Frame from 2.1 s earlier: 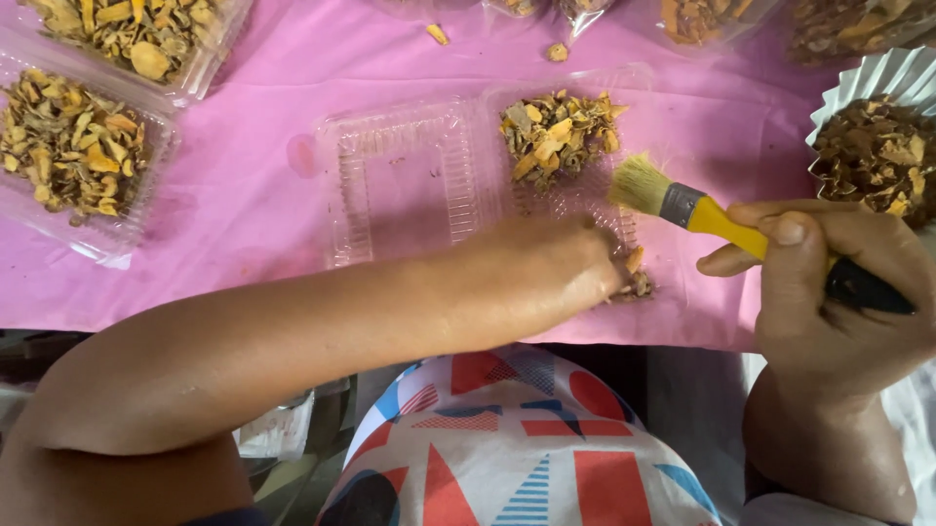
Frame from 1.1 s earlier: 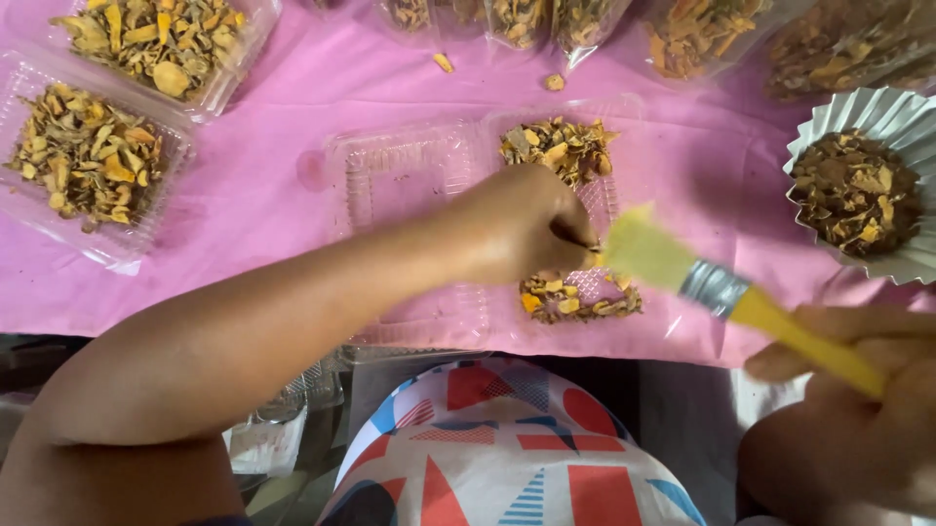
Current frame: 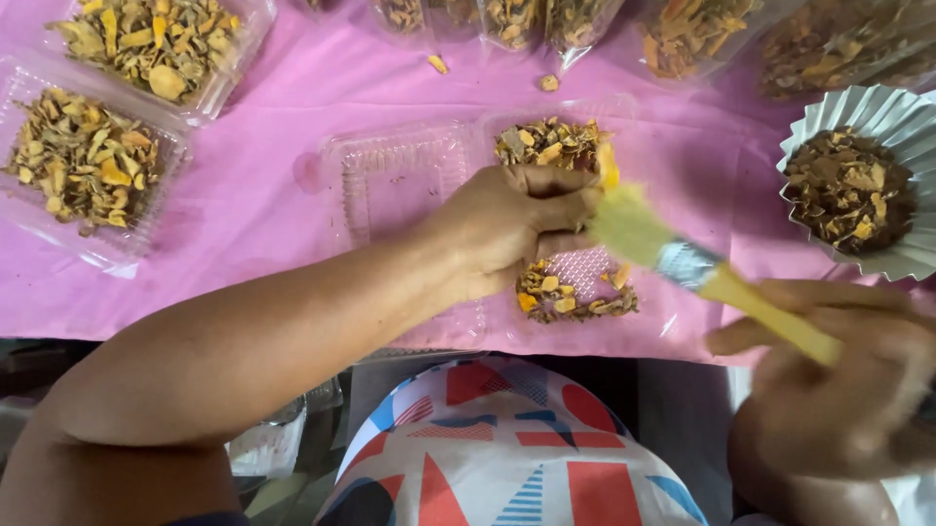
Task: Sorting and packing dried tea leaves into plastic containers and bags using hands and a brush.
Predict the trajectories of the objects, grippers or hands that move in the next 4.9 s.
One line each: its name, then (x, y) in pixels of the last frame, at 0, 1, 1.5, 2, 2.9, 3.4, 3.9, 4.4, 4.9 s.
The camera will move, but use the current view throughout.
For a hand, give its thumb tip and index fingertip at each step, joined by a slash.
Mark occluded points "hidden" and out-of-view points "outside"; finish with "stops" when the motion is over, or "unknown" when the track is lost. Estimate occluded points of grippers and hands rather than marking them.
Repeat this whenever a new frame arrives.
yellow-handled paintbrush: (753, 302) (745, 304) (751, 311) (747, 264) (730, 267) stops
long yellow dried tea slice: (607, 167) (622, 123) (608, 173) stops
left hand: (590, 204)/(599, 188) (598, 147)/(611, 125) (526, 143)/(546, 163) (558, 285)/(583, 267) (590, 297)/(609, 304) (586, 306)/(589, 317) (525, 280)/(529, 311) (550, 294)/(565, 298) (564, 298)/(563, 309)
right hand: (894, 315)/(783, 366) (879, 298)/(798, 333) (857, 302)/(815, 314) (816, 237)/(766, 260) (777, 238)/(749, 263) (775, 238)/(746, 267) (776, 243)/(758, 271) (773, 241)/(751, 268) (772, 245)/(748, 272)

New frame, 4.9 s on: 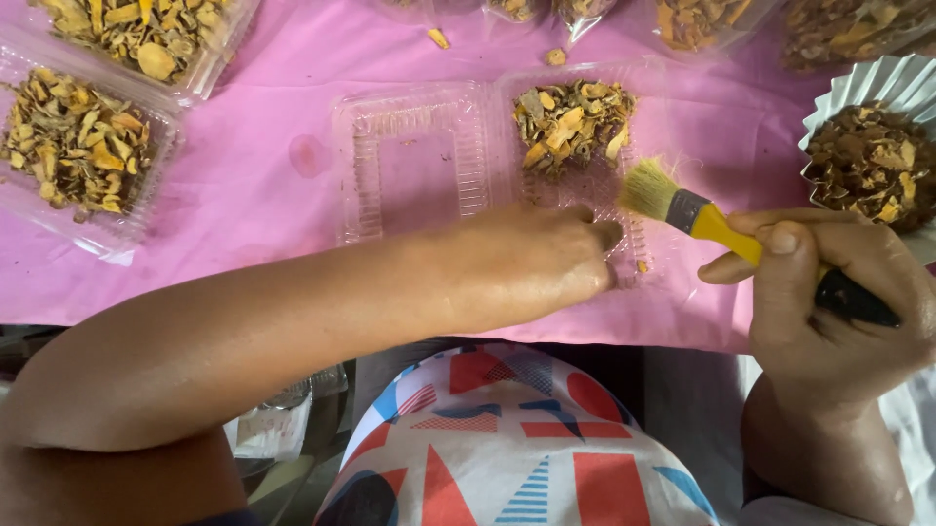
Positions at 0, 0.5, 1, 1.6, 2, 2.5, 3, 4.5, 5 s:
yellow-handled paintbrush: (741, 244) (739, 242) (779, 253) (826, 278) (812, 276) (759, 275) (818, 245) (680, 257) (629, 308)
handful of dried tea pieces: hidden hidden (589, 247) (588, 220) (588, 203) (585, 202) (610, 93) hidden hidden
left hand: (568, 280)/(566, 291) (562, 287)/(547, 286) (556, 255)/(584, 256) (604, 217)/(609, 195) (601, 195)/(599, 176) (594, 199)/(604, 167) (568, 97)/(592, 100) (485, 315)/(505, 323) (479, 323)/(520, 314)
right hand: (792, 221)/(765, 251) (792, 220)/(768, 256) (867, 289)/(828, 254) (911, 250)/(855, 324) (910, 241)/(838, 320) (891, 275)/(820, 297) outside/(874, 256) (695, 293)/(697, 259) (652, 339)/(652, 310)

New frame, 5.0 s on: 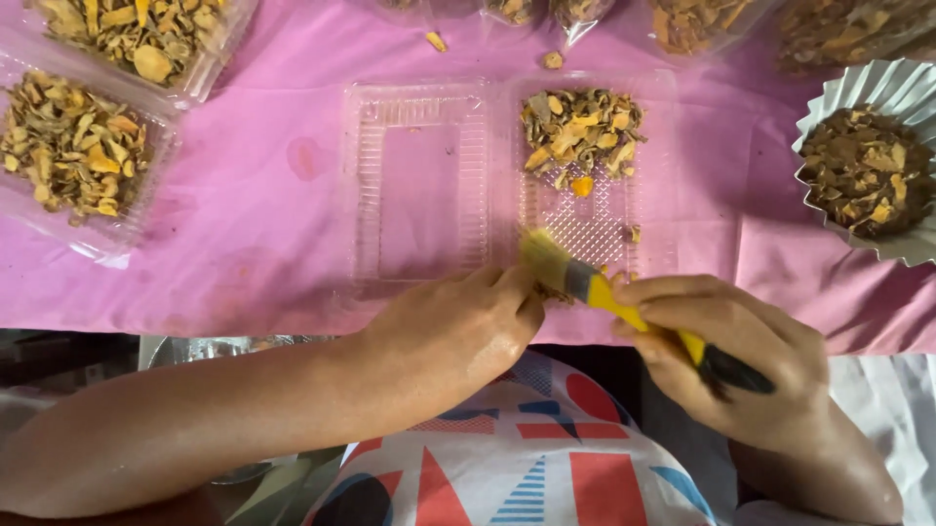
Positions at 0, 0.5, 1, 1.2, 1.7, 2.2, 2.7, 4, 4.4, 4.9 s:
yellow-handled paintbrush: (629, 307) (670, 309) (651, 298) (674, 272) (656, 307) (642, 309) (734, 241) (731, 226) (731, 232) (722, 233)
left hand: (478, 323)/(519, 314) (482, 328)/(515, 319) (479, 326)/(515, 318) (481, 328)/(517, 318) (483, 327)/(509, 329) (481, 325)/(513, 316) (524, 303)/(525, 320) (583, 266)/(566, 275) (589, 282)/(606, 298) (565, 298)/(550, 298)
right hand: (652, 338)/(652, 309) (691, 344)/(671, 329) (682, 316)/(662, 282) (699, 290)/(682, 261) (693, 332)/(662, 296) (683, 334)/(657, 315) (772, 234)/(749, 225) (773, 210)/(754, 218) (767, 220)/(753, 226) (761, 224)/(745, 234)

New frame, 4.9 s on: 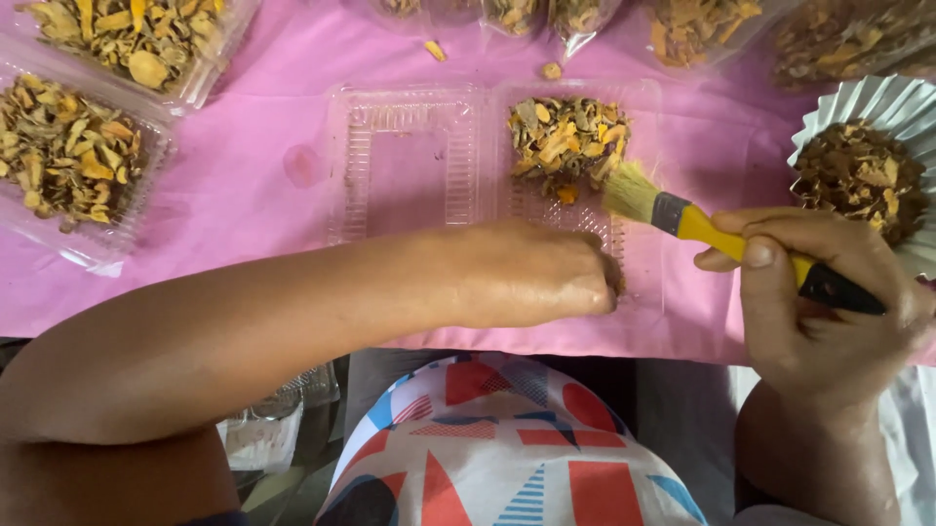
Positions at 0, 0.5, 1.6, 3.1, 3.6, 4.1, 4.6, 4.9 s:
yellow-handled paintbrush: (727, 241) (724, 243) (771, 259) (758, 243) (720, 295) (722, 150) (771, 186) (676, 175)
clear plastic clamshell container: (493, 203) (493, 203) (493, 203) (493, 203) (493, 203) (573, 244) (628, 227) (621, 238)
pinch of dried tea bits: (614, 283) (611, 281) (571, 98) (586, 144) hidden hidden hidden hidden
left hand: (569, 304)/(554, 304) (565, 301)/(544, 298) (589, 117)/(586, 100) (586, 170)/(595, 156) (489, 74)/(489, 84) (428, 198)/(449, 225) (461, 246)/(486, 243) (494, 308)/(542, 290)
right hand: (766, 233)/(750, 242) (765, 229)/(743, 238) (851, 258)/(824, 259) (846, 258)/(803, 240) (767, 289)/(740, 287) (744, 154)/(744, 143) (794, 178)/(785, 178) (685, 188)/(679, 170)

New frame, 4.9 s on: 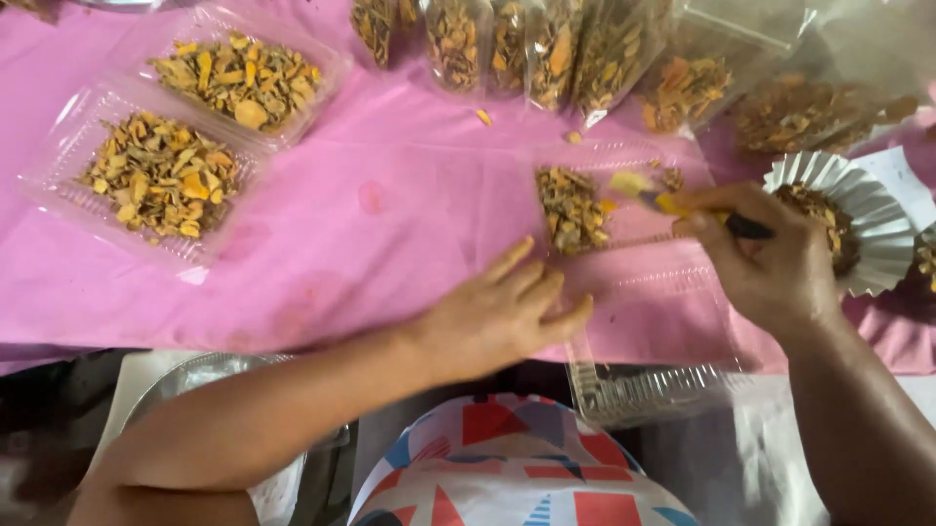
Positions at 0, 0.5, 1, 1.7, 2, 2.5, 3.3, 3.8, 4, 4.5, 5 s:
yellow-handled paintbrush: (684, 206) (632, 251) (649, 181) (555, 172) (557, 152) (536, 169) (538, 123) (582, 126) (604, 148) (548, 143) (570, 162)
clear plastic clamshell container: (636, 263) (605, 298) (618, 269) (571, 233) (572, 231) (566, 229) (568, 213) (567, 209) stops
left hand: (538, 317)/(582, 298) (607, 382)/(592, 393) (617, 373)/(600, 383) (585, 339)/(574, 349) (593, 329)/(583, 338) (592, 325)/(584, 333) (592, 318)/(583, 328) (590, 313)/(581, 324) (592, 311)/(587, 322) (596, 306)/(589, 315) (597, 302)/(595, 311)
right hand: (692, 215)/(686, 203) (671, 266)/(639, 260) (665, 167)/(650, 163) (579, 172)/(559, 169) (577, 179)/(544, 156) (561, 189)/(527, 166) (536, 110)/(525, 102) (576, 121)/(574, 101) (598, 129)/(588, 116) (550, 143)/(544, 128) (560, 153)/(549, 141)

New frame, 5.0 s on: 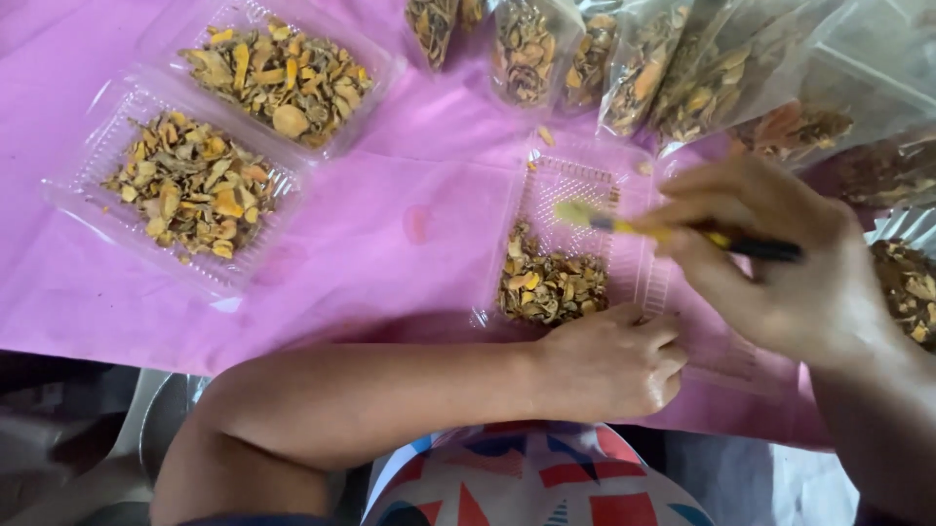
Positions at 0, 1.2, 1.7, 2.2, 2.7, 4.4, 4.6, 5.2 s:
yellow-handled paintbrush: (658, 231) (737, 311) (766, 298) stops
clear plastic clamshell container: (633, 251) (646, 269) (662, 263) stops
left hand: (656, 368)/(652, 376) (684, 403)/(672, 410) (627, 409)/(579, 422) (566, 368)/(597, 361) (557, 358)/(606, 353) (585, 386)/(602, 368) (595, 378)/(609, 364) (600, 352)/(626, 331)
right hand: (655, 231)/(644, 215) (710, 397)/(707, 351) (734, 403)/(730, 348) (797, 351)/(784, 296) (764, 426)/(753, 372) outside outside outside

